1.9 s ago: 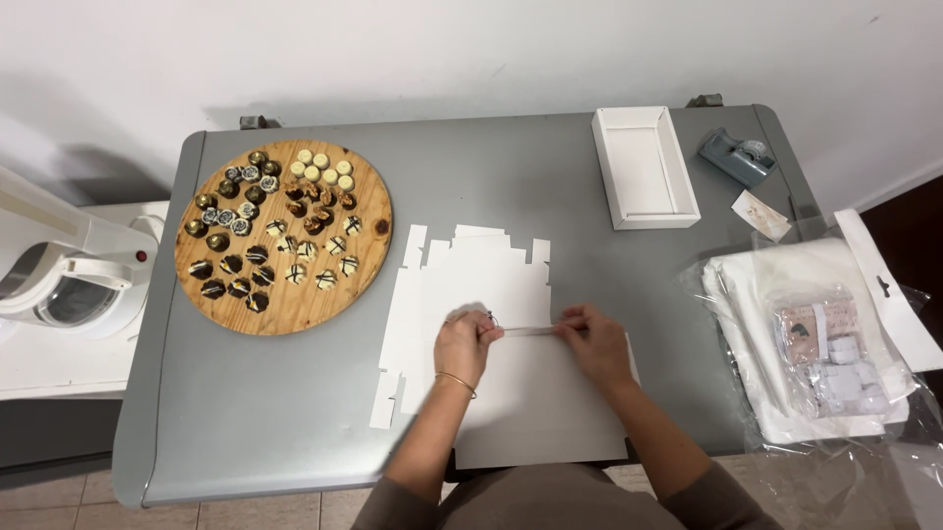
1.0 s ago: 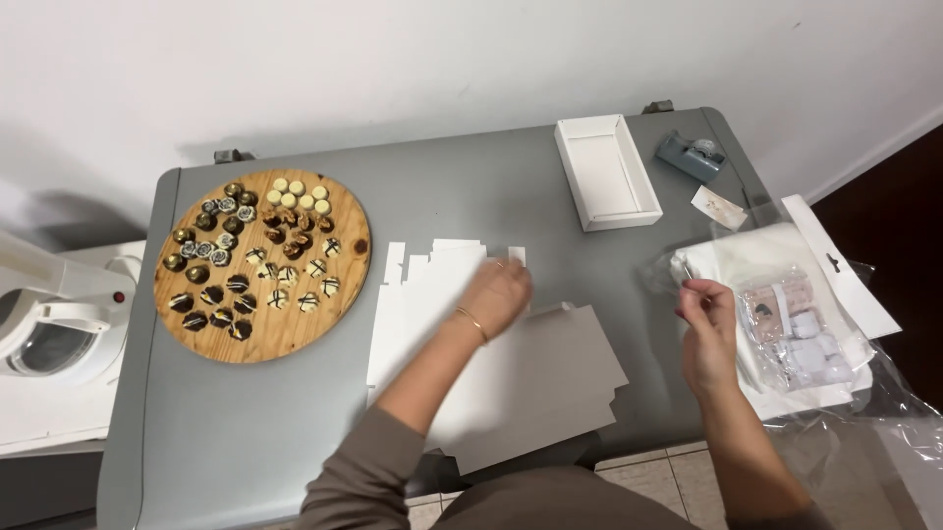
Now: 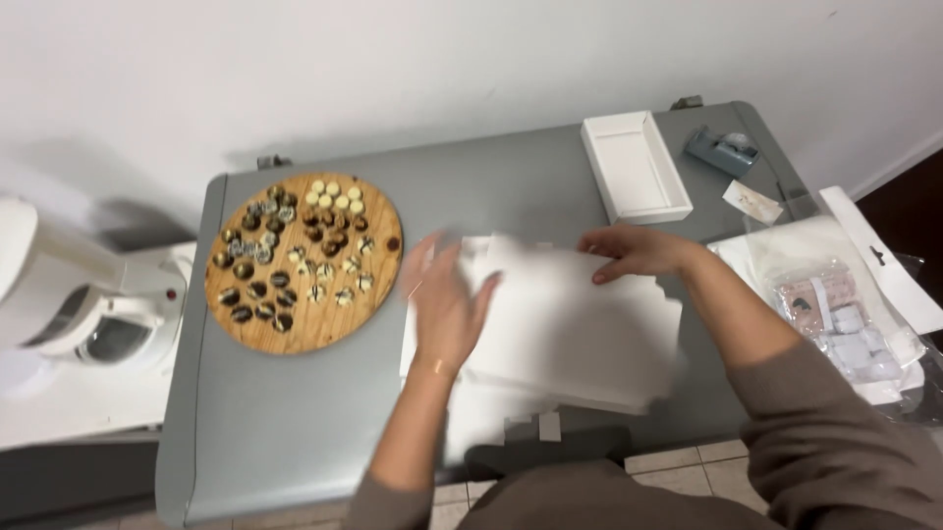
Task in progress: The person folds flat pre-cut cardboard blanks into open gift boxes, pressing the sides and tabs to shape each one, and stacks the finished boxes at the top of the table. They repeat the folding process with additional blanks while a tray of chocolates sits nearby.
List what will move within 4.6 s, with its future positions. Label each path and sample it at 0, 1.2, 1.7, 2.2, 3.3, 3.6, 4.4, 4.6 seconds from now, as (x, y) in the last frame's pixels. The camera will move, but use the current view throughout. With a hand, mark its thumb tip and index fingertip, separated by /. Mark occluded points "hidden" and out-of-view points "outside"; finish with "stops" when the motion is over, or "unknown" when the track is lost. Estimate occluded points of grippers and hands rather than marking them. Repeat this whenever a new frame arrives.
white cardboard box lid blank: (560, 324) (545, 397) (556, 376) (546, 394) (549, 403) (551, 402) stops
left hand: (499, 282)/(461, 252) (509, 399)/(497, 350) (526, 335)/(531, 325) (500, 380)/(514, 347) (479, 349)/(491, 344) (479, 380)/(491, 354) (518, 353)/(518, 351) (512, 354)/(485, 343)
right hand: (594, 285)/(578, 266) (596, 384)/(595, 342) (560, 336)/(553, 325) (620, 359)/(597, 338) (507, 350)/(502, 346) (554, 367)/(531, 349) (555, 348)/(562, 342) (567, 348)/(596, 319)

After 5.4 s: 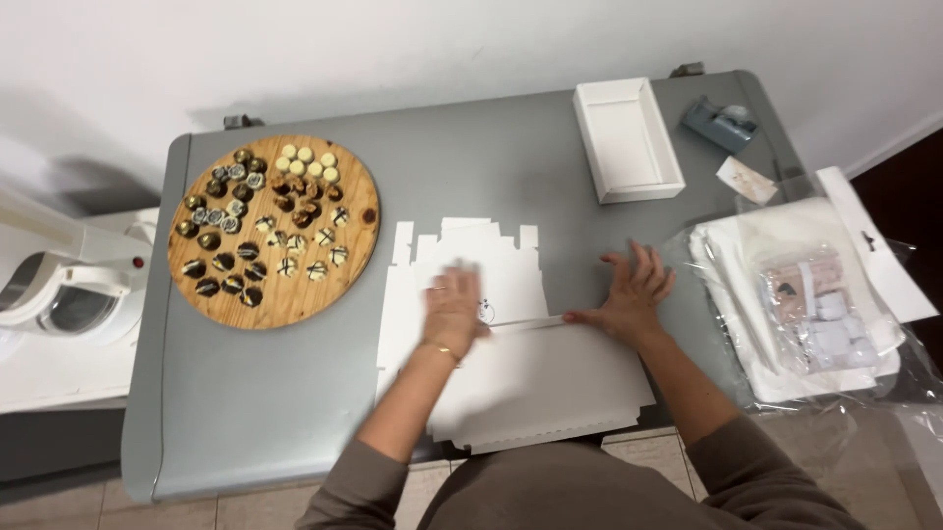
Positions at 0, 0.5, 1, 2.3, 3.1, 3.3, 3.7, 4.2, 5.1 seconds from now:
white cardboard box lid blank: (539, 383) (550, 319) (524, 346) (521, 351) (519, 348) (516, 340) (506, 205) (512, 327) (510, 367)
left hand: (502, 335)/(481, 274) (533, 238)/(525, 231) (481, 255)/(490, 236) (491, 273)/(490, 268) (484, 260)/(489, 232) (507, 253)/(508, 235) (405, 205)/(406, 206) (483, 239)/(467, 199) (479, 295)/(475, 273)
right hand: (565, 317)/(608, 251) (607, 256)/(611, 235) (527, 261)/(516, 240) (524, 272)/(512, 258) (527, 256)/(526, 215) (547, 224)/(559, 198) (611, 240)/(601, 216) (533, 238)/(522, 213) (518, 287)/(501, 276)

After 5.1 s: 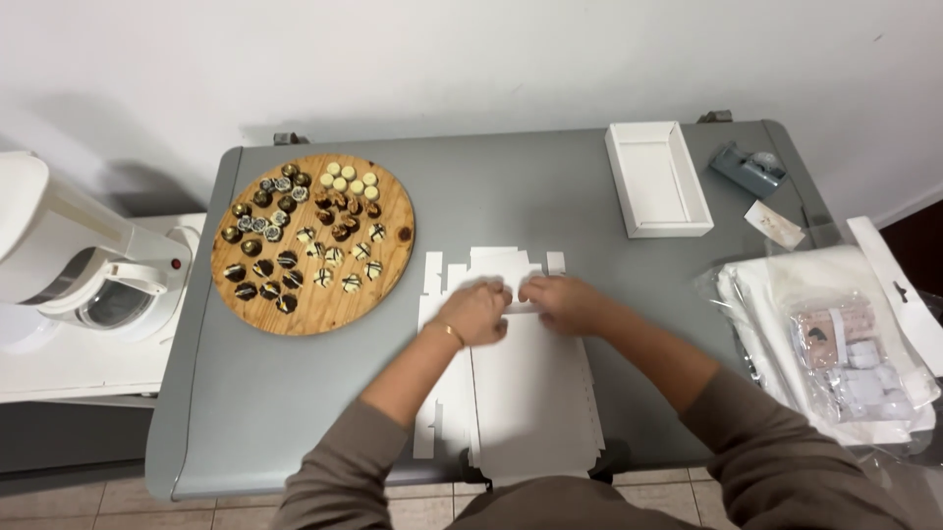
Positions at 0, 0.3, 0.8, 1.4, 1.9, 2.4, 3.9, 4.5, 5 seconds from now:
white cardboard box lid blank: (530, 395) (529, 385) (529, 387) (533, 382) (529, 374) (526, 374) (561, 331) (496, 345) (492, 375)
left hand: (504, 320)/(501, 298) (496, 298)/(505, 284) (495, 310)/(497, 289) (502, 301)/(456, 258) (478, 311)/(466, 300) (494, 304)/(485, 281) (509, 285)/(514, 260) (423, 321)/(381, 297) (502, 315)/(496, 306)
right hand: (543, 315)/(526, 303) (536, 293)/(526, 285) (534, 307)/(526, 294) (533, 292)/(519, 269) (495, 278)/(480, 275) (511, 288)/(496, 258) (555, 276)/(549, 257) (566, 290)/(566, 262) (542, 300)/(544, 300)

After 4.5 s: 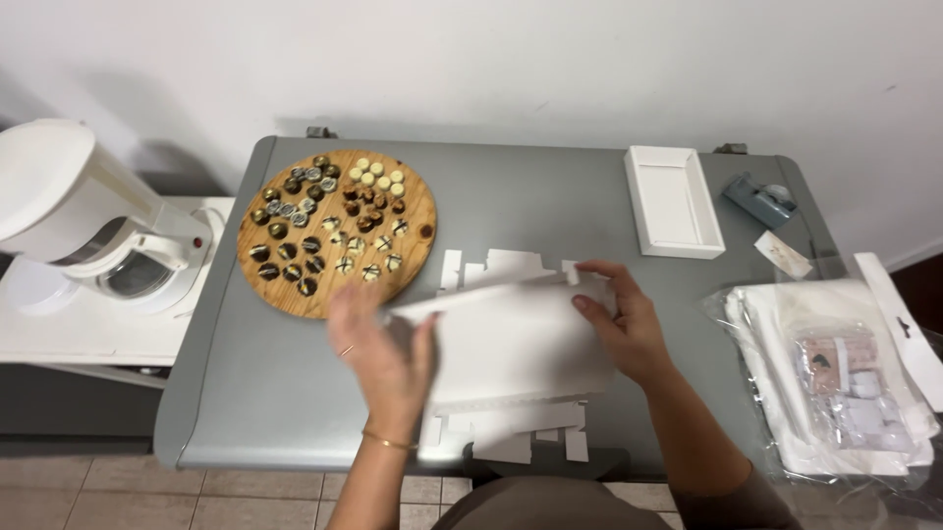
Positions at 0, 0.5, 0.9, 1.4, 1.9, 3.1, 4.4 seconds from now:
white cardboard box lid blank: (508, 342) (499, 372) (498, 366) (548, 340) (549, 369) (555, 387) (560, 402)
left hand: (442, 309)/(405, 281) (517, 315)/(511, 305) (487, 302)/(489, 291) (498, 271)/(467, 243) (502, 295)/(503, 287) (522, 303)/(517, 290) (526, 309)/(520, 311)
right hand: (581, 298)/(584, 271) (556, 305)/(558, 305) (552, 296)/(568, 262) (562, 263)/(565, 232) (531, 288)/(530, 273) (600, 314)/(592, 305) (599, 346)/(596, 325)

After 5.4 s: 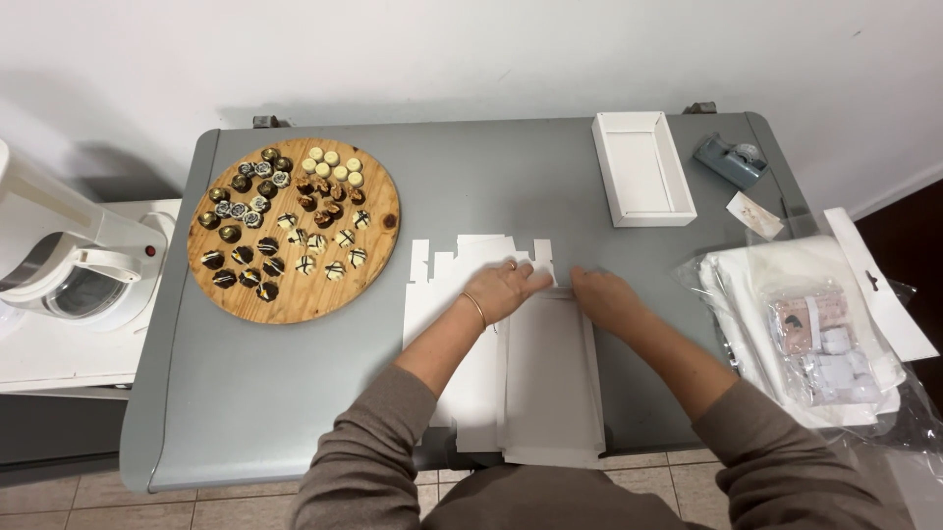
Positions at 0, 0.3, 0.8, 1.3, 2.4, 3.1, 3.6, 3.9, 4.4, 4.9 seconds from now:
white cardboard box lid blank: (548, 377) (551, 376) (552, 376) (554, 374) (615, 364) (622, 367) (623, 353) (627, 352) (621, 323) (535, 357)
left hand: (524, 285)/(544, 277) (534, 293)/(576, 291) (537, 299)/(581, 288) (544, 289)/(582, 293) (540, 314)/(558, 292) (556, 315)/(568, 277) (532, 332)/(565, 282) (536, 337)/(561, 279) (534, 348)/(541, 294) (462, 317)/(446, 303)
right hand: (581, 289)/(582, 285) (582, 288)/(586, 285) (578, 306)/(586, 289) (582, 301)/(585, 288) (583, 291)/(587, 287) (583, 285)/(591, 285) (592, 313)/(589, 295) (539, 358)/(545, 341) (573, 369)/(562, 351) (608, 348)/(605, 335)

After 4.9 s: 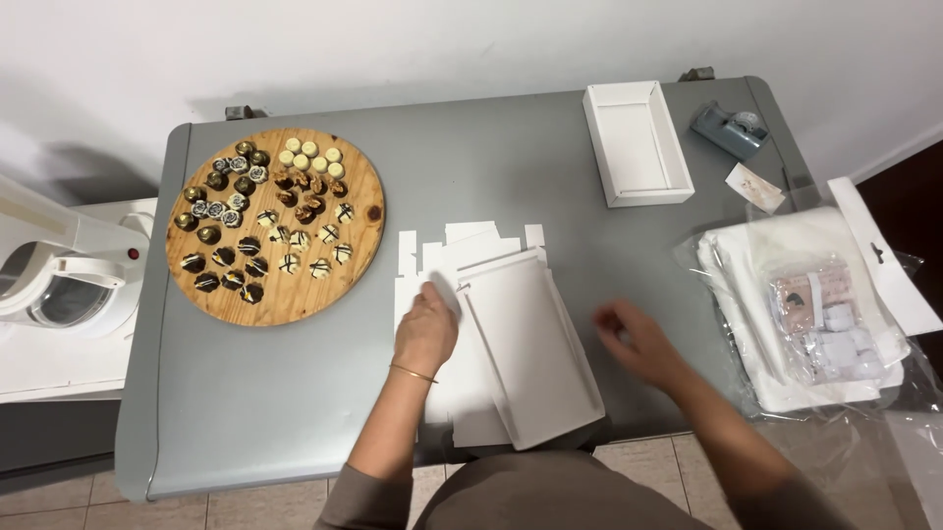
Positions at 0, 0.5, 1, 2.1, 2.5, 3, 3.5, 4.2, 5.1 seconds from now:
white cardboard box lid blank: (528, 347) (523, 359) (524, 372) (527, 380) (522, 372) (520, 374) (551, 322) (552, 333) (572, 325)
left hand: (452, 310)/(436, 297) (470, 295)/(456, 293) (468, 309)/(464, 297) (461, 303)/(467, 297) (491, 303)/(530, 292) (500, 306)/(543, 288) (460, 311)/(505, 265) (506, 338)/(481, 337) (528, 329)/(516, 324)
right hand: (600, 334)/(596, 321) (547, 281)/(546, 280) (550, 301)/(545, 287) (549, 298)/(551, 291) (544, 292)/(550, 289) (544, 307)/(548, 294) (479, 347)/(491, 322) (588, 304)/(599, 303) (613, 321)/(621, 320)

